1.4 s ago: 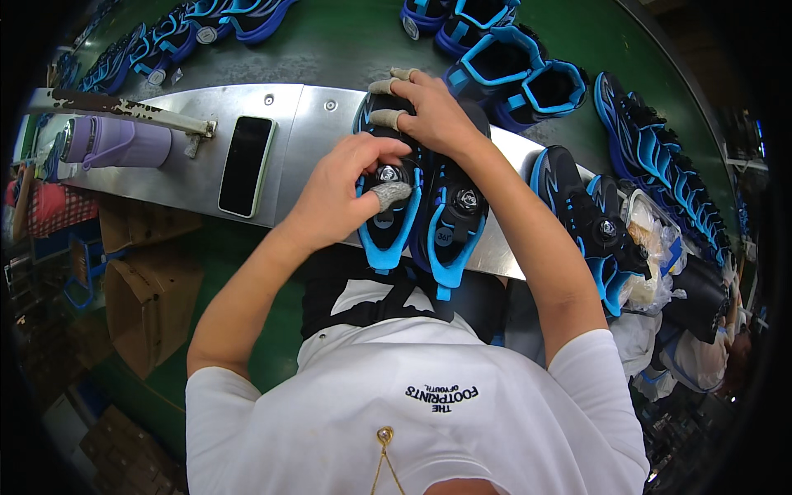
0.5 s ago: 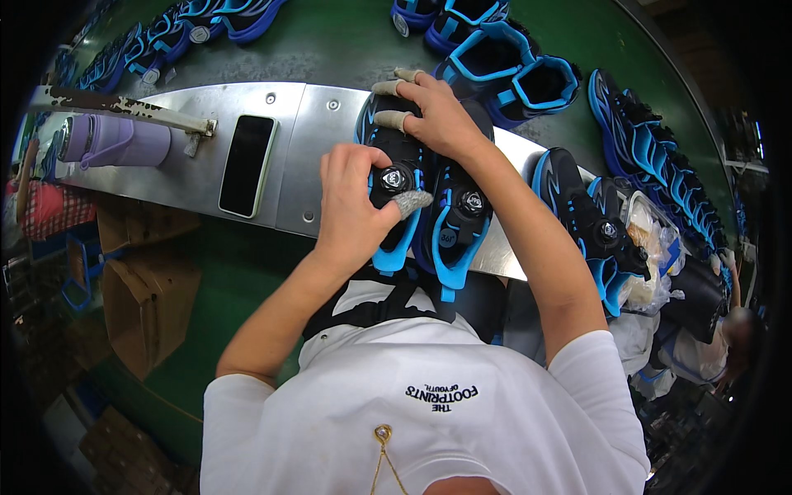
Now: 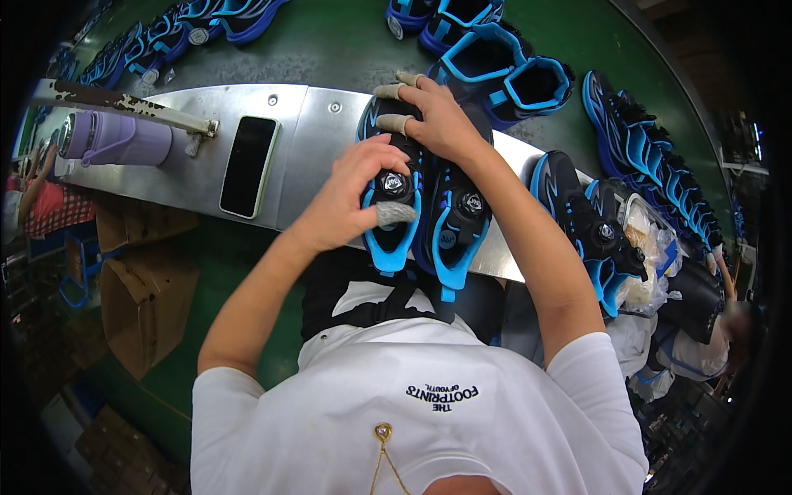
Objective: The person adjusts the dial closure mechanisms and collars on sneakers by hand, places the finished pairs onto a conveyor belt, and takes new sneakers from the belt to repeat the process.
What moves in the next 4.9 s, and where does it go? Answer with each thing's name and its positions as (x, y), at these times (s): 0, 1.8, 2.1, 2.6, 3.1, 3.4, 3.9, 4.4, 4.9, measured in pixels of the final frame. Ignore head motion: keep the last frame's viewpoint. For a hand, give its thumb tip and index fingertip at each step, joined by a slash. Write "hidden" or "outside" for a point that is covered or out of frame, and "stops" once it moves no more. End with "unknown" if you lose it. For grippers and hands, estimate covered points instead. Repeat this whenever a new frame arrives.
black and blue sneaker: (392, 189) (265, 4) stops
black and blue sneaker: (410, 12) outside (397, 122) (405, 216) (433, 217) (452, 210) (456, 213) (450, 207) (447, 202)
black and blue sneaker: (460, 20) outside (474, 110) (489, 234) (513, 237) (532, 236) (535, 247) (542, 247) (543, 245)
left hand: (400, 208)/(403, 177) (408, 29)/(408, 13) (415, 225)/(418, 204) (422, 225)/(449, 189) (433, 226)/(453, 221) (431, 222)/(451, 213) (429, 227)/(457, 210) (453, 243)/(459, 205) (456, 235)/(456, 204)
right hand: (385, 123)/(379, 90) (435, 53)/(449, 45) (479, 203)/(478, 179) (491, 213)/(483, 164) (512, 215)/(496, 190) (495, 223)/(486, 186) (486, 214)/(479, 186) (513, 241)/(509, 217) (500, 251)/(497, 224)

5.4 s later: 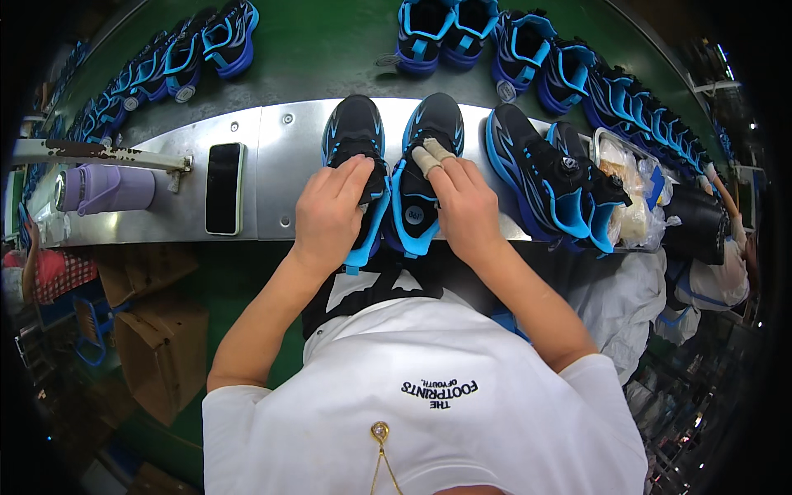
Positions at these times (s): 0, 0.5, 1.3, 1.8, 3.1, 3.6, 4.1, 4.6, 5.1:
black and blue sneaker: (355, 176) (363, 180) (361, 185) (372, 172) (372, 172) (372, 172) (372, 172) (356, 182) (354, 184)
left hand: (353, 199)/(369, 163) (363, 204)/(376, 197) (350, 195)/(364, 165) (408, 214)/(418, 213) (419, 211)/(431, 202) (420, 214)/(431, 203) (396, 217)/(400, 190) (338, 201)/(353, 163) (354, 197)/(357, 164)
right hand: (436, 189)/(423, 154) (437, 188)/(420, 172) (422, 199)/(407, 168) (430, 182)/(416, 141) (421, 194)/(400, 155) (413, 193)/(405, 145) (456, 151)/(454, 124) (428, 144)/(418, 126) (386, 127)/(379, 107)

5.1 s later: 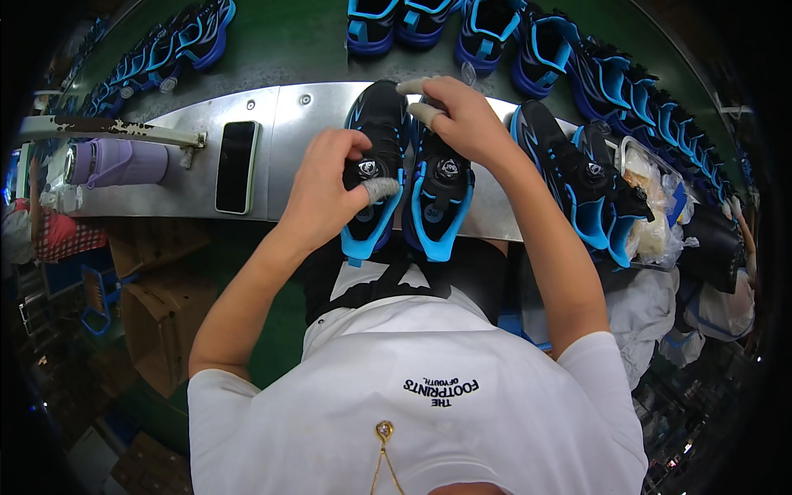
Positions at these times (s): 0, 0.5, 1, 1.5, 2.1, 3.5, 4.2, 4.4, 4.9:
black and blue sneaker: (374, 171) (374, 172) (373, 174) (374, 174) (375, 173) (303, 108) (215, 48) stops
black and blue sneaker: (442, 171) (442, 173) (442, 173) (442, 173) (442, 173) (363, 126) (248, 25) stops
black and blue sneaker: (371, 24) (371, 24) (371, 24) (371, 24) (371, 24) (371, 24) (371, 24) outside (376, 108)
black and blue sneaker: (424, 20) (424, 20) (424, 20) (424, 20) (424, 20) (424, 20) (424, 20) (424, 20) (447, 65)
black and blue sneaker: (486, 32) (486, 32) (486, 32) (486, 32) (486, 32) (486, 32) (538, 18) (521, 18) (521, 18)
left hand: (374, 182)/(379, 148) (373, 186)/(378, 152) (374, 187)/(388, 154) (375, 199)/(384, 174) (382, 196)/(378, 171) (292, 177)/(289, 164) (247, 44)/(250, 27) (311, 46)/(318, 32) (360, 202)/(388, 185)
right hand: (413, 110)/(406, 88) (376, 108)/(371, 77) (373, 104)/(366, 79) (369, 107)/(359, 82) (369, 106)/(358, 81) (464, 57)/(486, 22) (559, 61)/(562, 43) (392, 22)/outside (449, 156)/(445, 147)

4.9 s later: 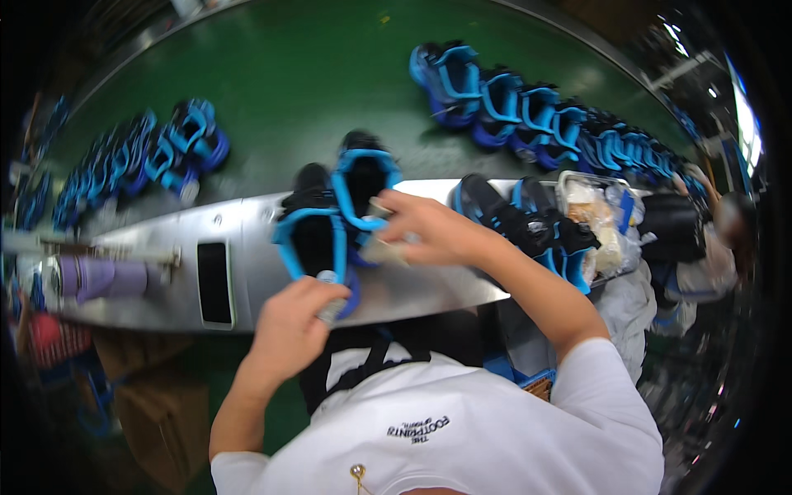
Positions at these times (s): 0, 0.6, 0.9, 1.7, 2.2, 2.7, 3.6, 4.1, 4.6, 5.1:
black and blue sneaker: (314, 241) (345, 283) (343, 276) (348, 276) (351, 277) (352, 273) (351, 272) (349, 263) stops
black and blue sneaker: (366, 192) (396, 247) (393, 246) (398, 245) stops
left hand: (322, 314)/(343, 294) (335, 279)/(348, 252) (332, 288)/(352, 262) (343, 292)/(360, 259) (356, 293)/(360, 267) (352, 285)/(363, 255) (349, 294)/(362, 267) (404, 304)/(412, 285) (409, 275)/(418, 268) (408, 275)/(418, 267)
right hand: (390, 254)/(385, 246) (400, 234)/(385, 212) (392, 248)/(376, 225) (408, 266)/(393, 247) (409, 275)/(390, 248) (411, 260)/(398, 242) (412, 256)/(389, 219) (407, 256)/(389, 213) (407, 266)/(382, 231) (411, 263)/(391, 237)

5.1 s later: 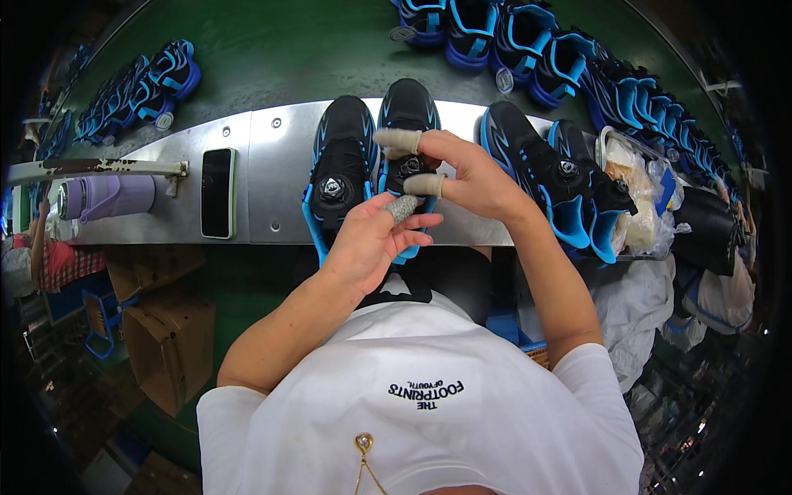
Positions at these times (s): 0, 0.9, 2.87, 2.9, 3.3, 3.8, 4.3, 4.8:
left hand: (406, 201)/(422, 195) (406, 202)/(420, 197) (407, 232)/(420, 213) (405, 238)/(419, 218) (339, 209)/(347, 176) (337, 211)/(351, 171) (341, 201)/(343, 161) (327, 216)/(316, 184)
right hand: (409, 186)/(389, 153) (403, 189)/(388, 156) (425, 171)/(413, 149) (431, 164)/(419, 144) (387, 120)/(376, 105) (344, 121)/(343, 94) (344, 116)/(343, 93) (347, 111)/(340, 90)

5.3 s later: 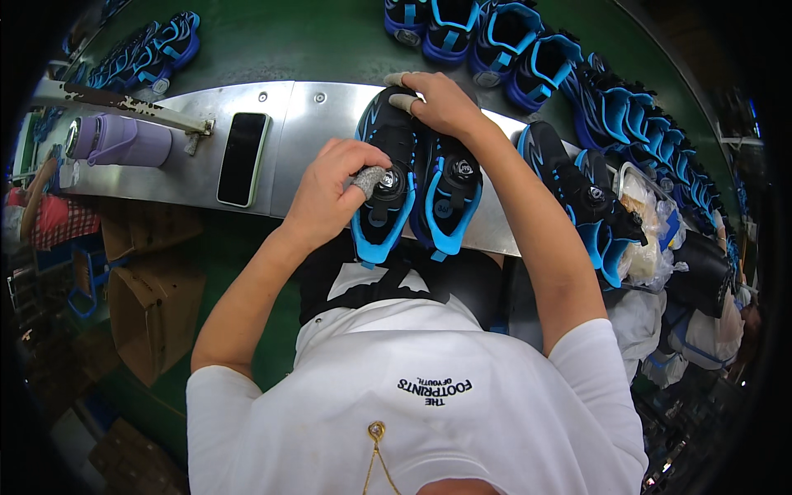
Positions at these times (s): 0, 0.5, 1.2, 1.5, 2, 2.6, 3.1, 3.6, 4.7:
black and blue sneaker: (148, 64) (388, 137) (261, 8) stops
black and blue sneaker: (178, 40) (458, 153) outside outside stops
black and blue sneaker: (406, 17) (406, 17) (406, 17) (403, 3) (406, 159) (414, 167) (414, 158) (415, 164) (425, 169)
black and blue sneaker: (452, 30) (452, 30) (452, 30) (452, 25) (473, 150) (474, 162) (476, 157) (473, 163) (480, 168)
black and blue sneaker: (505, 43) (505, 43) (510, 27) (511, 34) stops
left hand: (368, 188)/(384, 167) (416, 226)/(414, 192) (353, 1)/outside (413, 35)/(404, 27) (397, 228)/(380, 194) (399, 179)/(431, 148) (437, 197)/(445, 161) (421, 197)/(436, 157) (418, 190)/(443, 163)
right hand: (395, 99)/(391, 81) (475, 68)/(481, 52) (513, 52)/(516, 24) (448, 58)/(441, 32) (497, 220)/(498, 164) (474, 147)/(478, 120) (485, 175)/(478, 133) (466, 181)/(459, 166) (484, 188)/(472, 153)

